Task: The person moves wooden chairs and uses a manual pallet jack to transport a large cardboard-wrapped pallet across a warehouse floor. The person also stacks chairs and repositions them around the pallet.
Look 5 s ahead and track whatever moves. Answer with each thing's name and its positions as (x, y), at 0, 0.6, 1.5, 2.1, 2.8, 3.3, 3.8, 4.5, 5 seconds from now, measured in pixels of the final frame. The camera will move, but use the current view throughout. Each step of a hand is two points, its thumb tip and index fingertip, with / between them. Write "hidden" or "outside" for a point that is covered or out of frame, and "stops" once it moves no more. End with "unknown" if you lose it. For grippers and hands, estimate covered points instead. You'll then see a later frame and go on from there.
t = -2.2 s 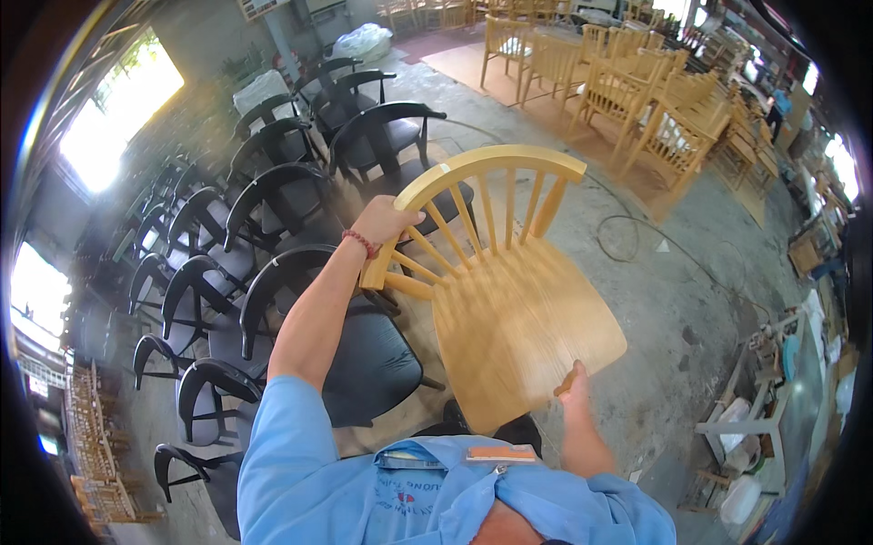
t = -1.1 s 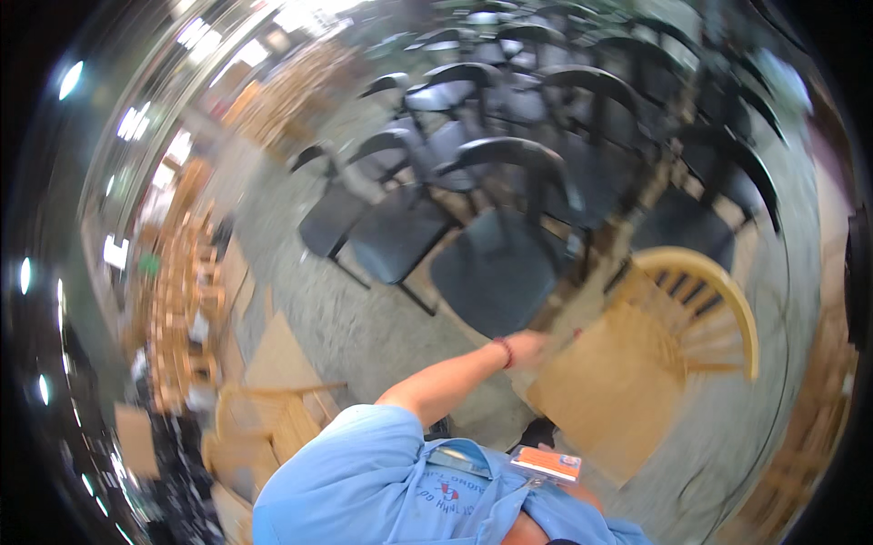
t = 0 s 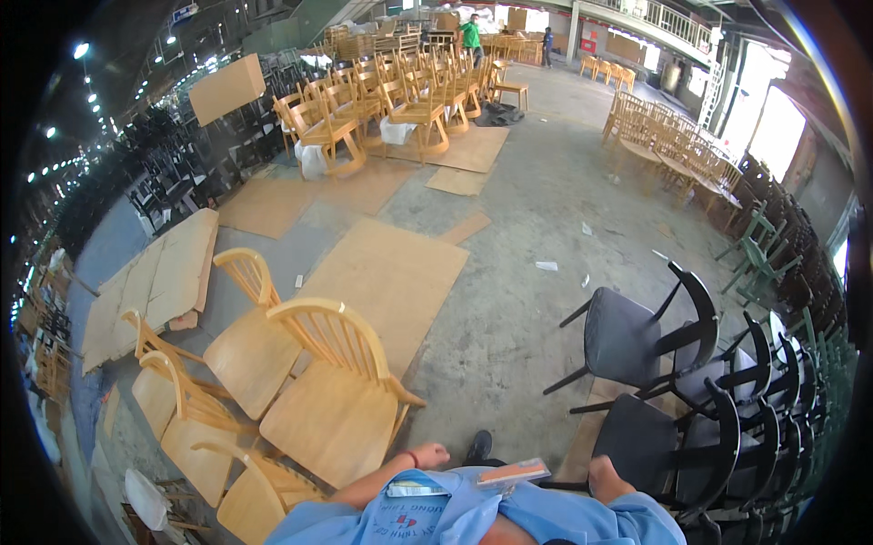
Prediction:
left hand: (447, 460)/(444, 458) (414, 330)/(410, 337) (307, 231)/(309, 234) (238, 210)/(239, 216) (214, 192)/(214, 198) (222, 231)/(227, 234) (151, 273)/(153, 279) (111, 343)/(115, 347) (52, 345)/(54, 351)
right hand: (573, 472)/(576, 471) (448, 291)/(449, 286) (393, 201)/(396, 205) (337, 176)/(340, 179) (240, 149)/(240, 151) (191, 201)/(191, 206) (177, 219)/(178, 219) (88, 299)/(89, 303) (101, 305)/(105, 305)

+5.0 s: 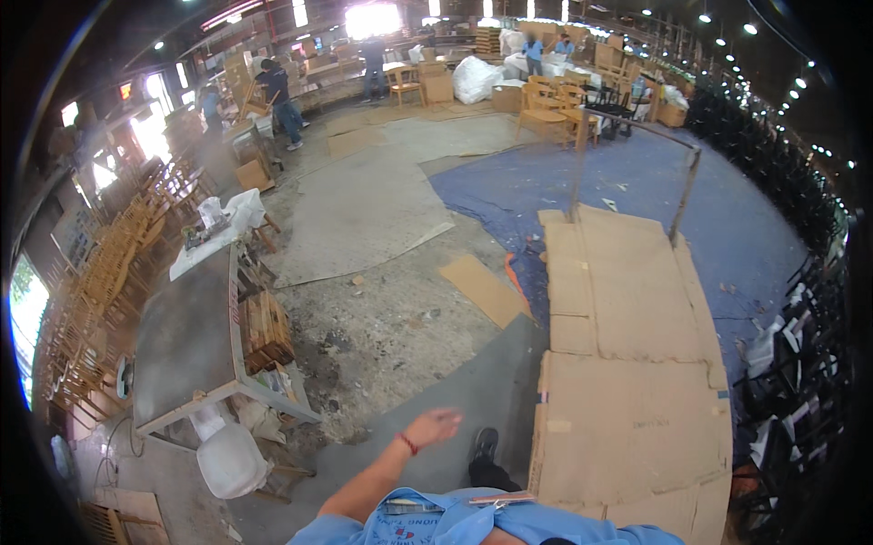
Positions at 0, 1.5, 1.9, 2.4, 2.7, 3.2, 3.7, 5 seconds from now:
cardboard-covered platform cart: (628, 368) (628, 368) (628, 368) (626, 126) (635, 128) (656, 132) (679, 139) (704, 166)
left hand: (451, 428)/(451, 415) (485, 173)/(482, 174) (513, 146)/(511, 149) (591, 142)/(592, 145) (608, 156)/(608, 159) (676, 137)/(680, 141) (691, 145)/(693, 147) (736, 182)/(736, 188)
right hand: (569, 510)/(569, 511) (573, 201)/(575, 205) (607, 129)/(612, 138) (595, 115)/(608, 126) (596, 116)/(602, 126) (612, 121)/(608, 124) (610, 125)/(608, 124) (647, 150)/(645, 152)

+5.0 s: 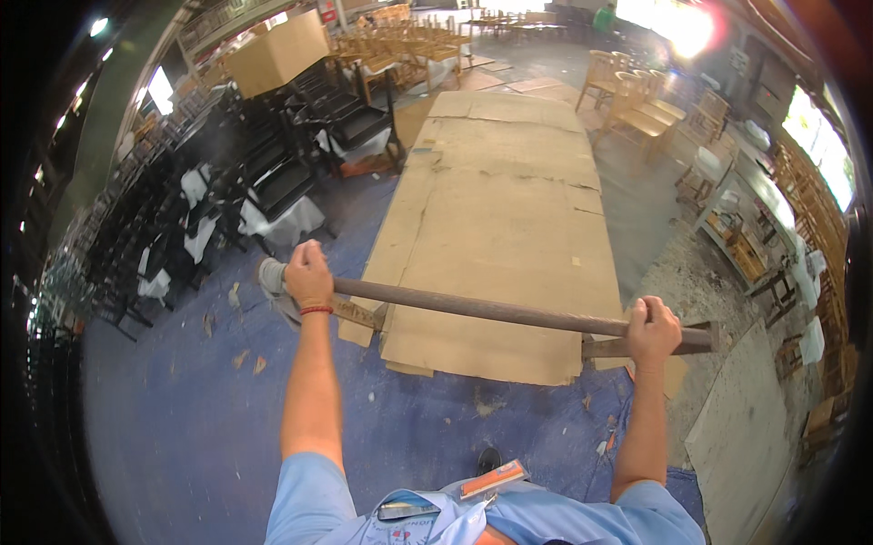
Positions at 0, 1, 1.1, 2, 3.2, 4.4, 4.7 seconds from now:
cardboard-covered platform cart: (494, 218) (458, 109) (460, 105) (479, 69) (480, 48) (478, 35) (485, 32)
left hand: (310, 242)/(316, 244) (374, 113)/(376, 123) (378, 107)/(379, 117) (397, 71)/(397, 79) (426, 47)/(425, 54) (439, 34)/(439, 40) (445, 30)/(444, 35)
right hand: (643, 303)/(644, 302) (586, 145)/(591, 153) (582, 137)/(587, 145) (554, 94)/(558, 99) (547, 63)/(551, 68) (535, 46)/(538, 50) (534, 41)/(538, 45)

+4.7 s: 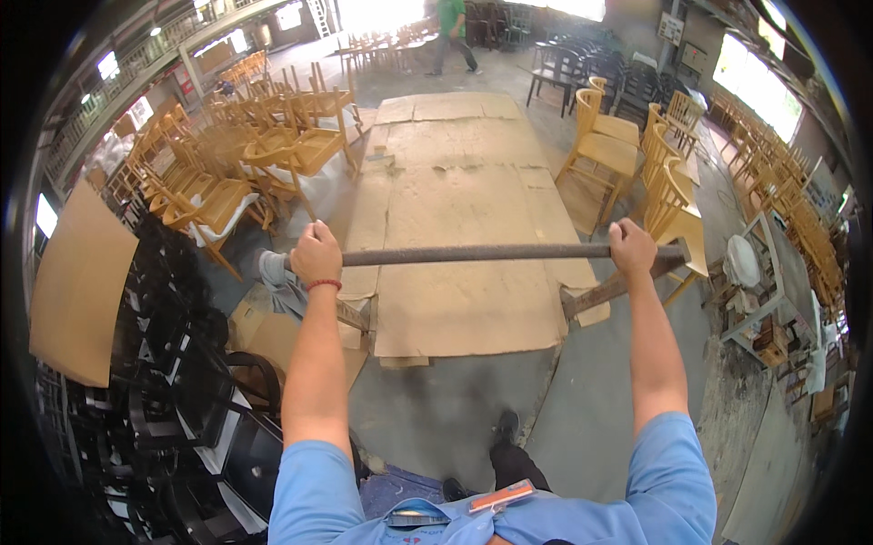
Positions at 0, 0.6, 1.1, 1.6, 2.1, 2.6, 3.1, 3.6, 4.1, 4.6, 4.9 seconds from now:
cardboard-covered platform cart: (457, 204) (467, 129) (453, 105) (437, 83) (438, 71) (458, 61) (463, 54) (457, 47) (456, 42) (473, 37) (480, 39)
left hand: (319, 220)/(321, 229) (340, 144)/(338, 155) (358, 109)/(356, 119) (372, 91)/(372, 100) (374, 82)/(373, 91) (383, 74)/(381, 83) (404, 63)/(403, 71) (429, 53)/(428, 59) (434, 49)/(432, 55) (427, 45)/(424, 51) (423, 44)/(420, 49)
right hand: (615, 223)/(618, 230) (566, 145)/(571, 153) (548, 108)/(553, 115) (531, 88)/(536, 94) (519, 77)/(524, 83) (517, 72)/(520, 76) (525, 63)/(528, 66) (526, 52)/(529, 56) (517, 46)/(521, 49) (506, 41)/(508, 44) (500, 41)/(502, 43)

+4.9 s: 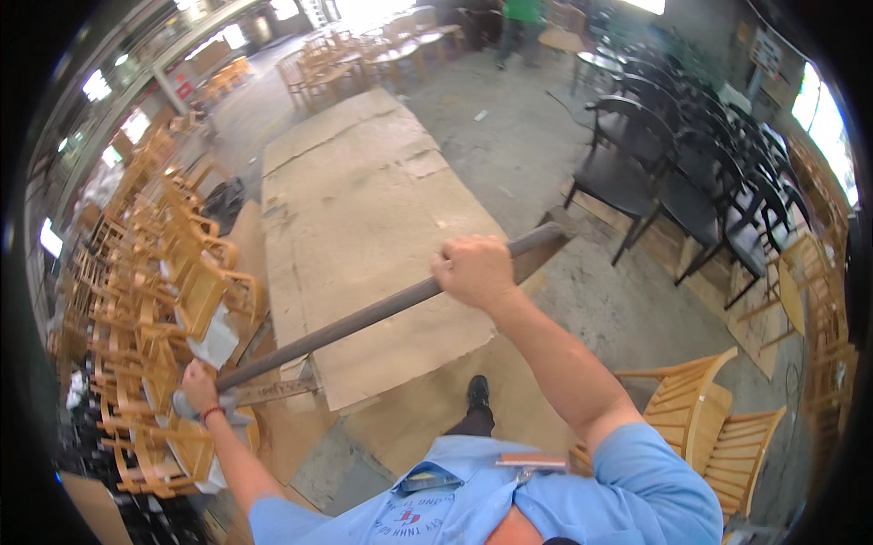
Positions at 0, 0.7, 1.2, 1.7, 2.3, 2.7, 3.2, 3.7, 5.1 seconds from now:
cardboard-covered platform cart: (368, 232) (454, 145) (331, 268) stops
left hand: (195, 358)/(201, 361) (428, 271)/(423, 304) (443, 276)/(443, 303) (531, 121)/(529, 129) (447, 122)/(448, 127) (448, 114)/(448, 121) (410, 72)/(414, 75) (424, 84)/(423, 90) (369, 71)/(369, 73)
right hand: (436, 262)/(452, 261) (597, 176)/(589, 178) (589, 201)/(590, 209) (572, 171)/(581, 184) (534, 104)/(534, 109) (496, 83)/(497, 88) (486, 72)/(485, 76) (467, 64)/(467, 68) (425, 63)/(426, 65)

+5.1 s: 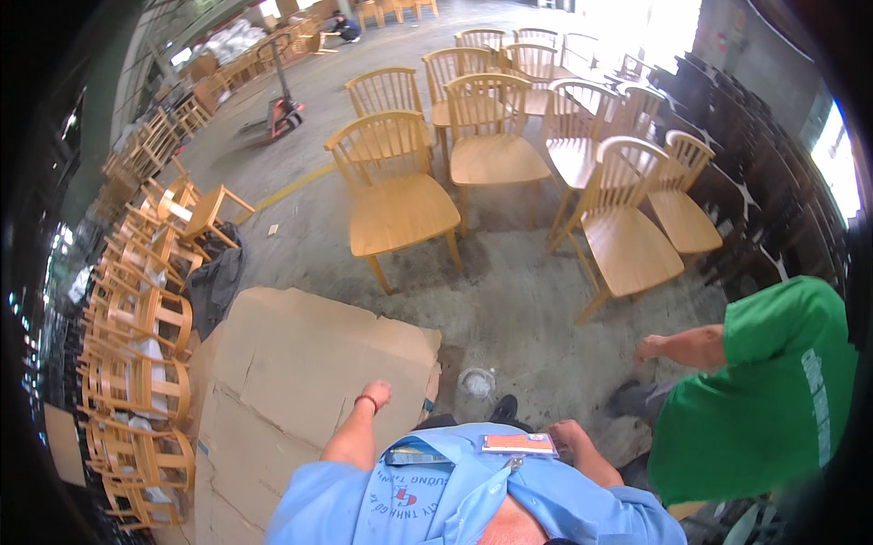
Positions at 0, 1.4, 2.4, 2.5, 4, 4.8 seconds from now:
light wooden spindle-back chair: (396, 200) (403, 191) (414, 223) (422, 218) (569, 310) (629, 410)
left hand: (396, 395)/(396, 396) (426, 128)/(416, 120) (323, 173)/(323, 180) (323, 165)/(321, 173) (557, 180)/(557, 195) (675, 310)/(670, 315)
right hand: (549, 427)/(547, 431) (514, 228)/(524, 233) (479, 148)/(475, 141) (484, 145)/(480, 137) (670, 330)/(672, 330) (709, 457)/(705, 461)

